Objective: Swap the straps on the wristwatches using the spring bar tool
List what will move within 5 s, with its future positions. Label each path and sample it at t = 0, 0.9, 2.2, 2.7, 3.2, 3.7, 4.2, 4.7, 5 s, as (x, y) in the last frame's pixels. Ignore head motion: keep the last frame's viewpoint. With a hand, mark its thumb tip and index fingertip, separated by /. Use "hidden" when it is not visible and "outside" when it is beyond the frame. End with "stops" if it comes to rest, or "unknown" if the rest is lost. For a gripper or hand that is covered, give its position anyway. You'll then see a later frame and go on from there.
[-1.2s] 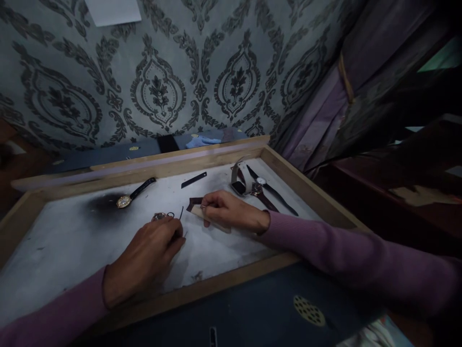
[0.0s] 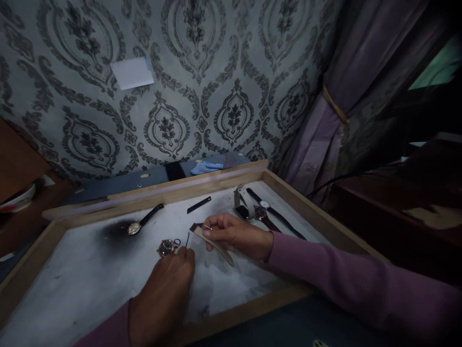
left hand: (182, 270)/(192, 276) (189, 252)/(191, 263) (193, 238)/(185, 248) (190, 239)/(186, 246) (190, 241)/(185, 248) (191, 241)/(186, 249) (191, 233)/(185, 244) (192, 240)/(188, 244) (192, 241)/(188, 246)
right hand: (199, 233)/(205, 234) (201, 231)/(192, 226) (201, 233)/(192, 226) (200, 235)/(190, 229) (199, 236)/(190, 229) (200, 239)/(188, 231) (199, 235)/(190, 229) (200, 236)/(189, 230) (198, 238)/(188, 233)

